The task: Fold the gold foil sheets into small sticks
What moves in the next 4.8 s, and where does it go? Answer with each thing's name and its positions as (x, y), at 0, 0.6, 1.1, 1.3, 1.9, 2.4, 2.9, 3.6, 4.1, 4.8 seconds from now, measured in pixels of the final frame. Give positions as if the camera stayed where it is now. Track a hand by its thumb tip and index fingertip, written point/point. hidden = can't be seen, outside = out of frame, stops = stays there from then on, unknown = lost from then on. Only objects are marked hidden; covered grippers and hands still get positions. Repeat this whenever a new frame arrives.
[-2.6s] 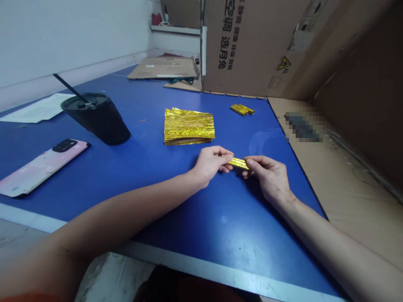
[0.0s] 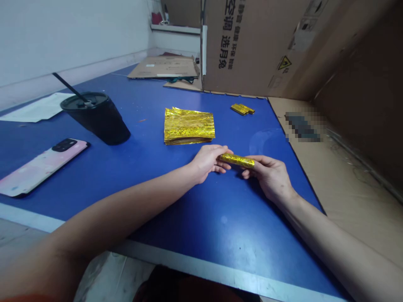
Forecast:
left hand: (228, 149)/(232, 154) (227, 159)/(234, 155) (232, 161)/(240, 156) (231, 162)/(237, 158) (224, 162)/(233, 158) (232, 153)/(237, 150) (237, 160)/(238, 156) (234, 157)/(235, 154) stops
right hand: (248, 160)/(245, 159) (251, 167)/(248, 168) (252, 166)/(251, 171) (253, 164)/(248, 165) (255, 161)/(250, 159) (248, 164)/(246, 157) (246, 163)/(244, 158) (251, 159)/(250, 156) (251, 160)/(250, 155) (253, 157)/(254, 157)

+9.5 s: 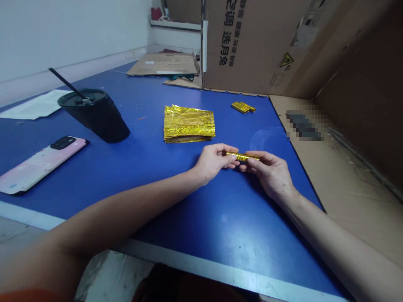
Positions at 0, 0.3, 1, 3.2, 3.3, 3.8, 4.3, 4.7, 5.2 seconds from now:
folded gold foil stick: (242, 158) (241, 158) (240, 155) (252, 111) stops
gold foil sheet with tan back: (190, 121) (190, 121) (190, 121) (190, 121) (190, 121) (187, 121) (195, 121) (226, 130) (249, 150)
left hand: (237, 157)/(238, 152) (237, 159)/(238, 153) (230, 154)/(232, 151) (237, 152)/(232, 153) (237, 153)/(233, 155) (234, 156)/(233, 160) (236, 156)/(232, 161) (238, 158)/(233, 162) (224, 143)/(232, 146)
right hand: (248, 160)/(248, 154) (247, 161)/(246, 155) (253, 155)/(252, 149) (249, 118)/(251, 116) (242, 118)/(244, 116) (208, 136)/(203, 134) (213, 137)/(212, 140) (253, 137)/(247, 136) (272, 167)/(263, 164)

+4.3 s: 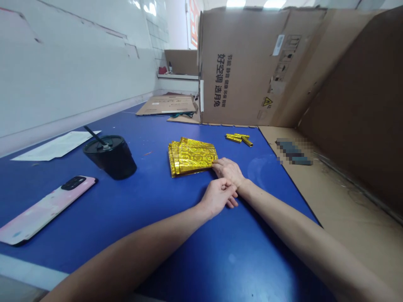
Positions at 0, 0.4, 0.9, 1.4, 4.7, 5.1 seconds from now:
gold foil sheet with tan back: (198, 155) (226, 163) (249, 182) (261, 183) (259, 188) (265, 189)
left hand: (238, 187)/(235, 191) (240, 189)/(235, 193) (225, 175)/(232, 177) (240, 182)/(241, 176) (259, 171)/(250, 157) (250, 200)/(251, 199)
right hand: (215, 167)/(213, 170) (250, 167)/(245, 166) (272, 196)/(264, 193) (271, 203)/(265, 202) (264, 210)/(264, 205) (279, 202)/(270, 203)

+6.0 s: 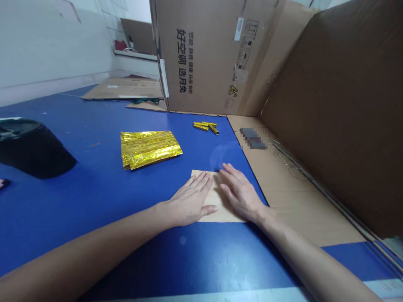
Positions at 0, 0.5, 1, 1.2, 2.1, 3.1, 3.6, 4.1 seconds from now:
gold foil sheet with tan back: (215, 195) (210, 186) (212, 187) (212, 187) (205, 187) (205, 188) (201, 189) (198, 189)
left hand: (215, 206)/(212, 178) (212, 197)/(205, 169) (222, 208)/(214, 174) (220, 207)/(209, 174) (211, 211)/(197, 175) (204, 218)/(190, 180) (210, 218)/(198, 180) (204, 214)/(197, 178)
right hand: (223, 185)/(220, 171) (210, 192)/(215, 172) (209, 193)/(212, 171) (210, 193)/(215, 170) (203, 202)/(207, 176) (200, 203)/(204, 178) (204, 200)/(209, 175) (195, 217)/(196, 183)

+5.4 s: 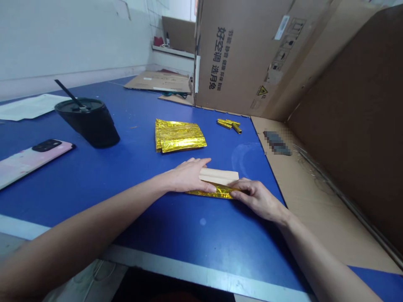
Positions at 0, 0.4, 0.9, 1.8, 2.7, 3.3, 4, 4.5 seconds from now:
gold foil sheet with tan back: (217, 185) (216, 183) (220, 189) (218, 185) (217, 190) (217, 190) (231, 189) (229, 187)
left hand: (213, 191)/(210, 160) (212, 181)/(214, 163) (211, 181)/(223, 157) (212, 164)/(208, 166) (212, 163)/(208, 166) (212, 164)/(211, 163) (226, 183)/(233, 168) (237, 237)/(238, 195)
right hand: (232, 192)/(229, 198) (233, 184)/(230, 188) (233, 186)/(232, 171) (233, 185)/(228, 182) (230, 187)/(230, 197) (231, 188)/(229, 197) (235, 176)/(235, 184) (236, 178)/(235, 187)

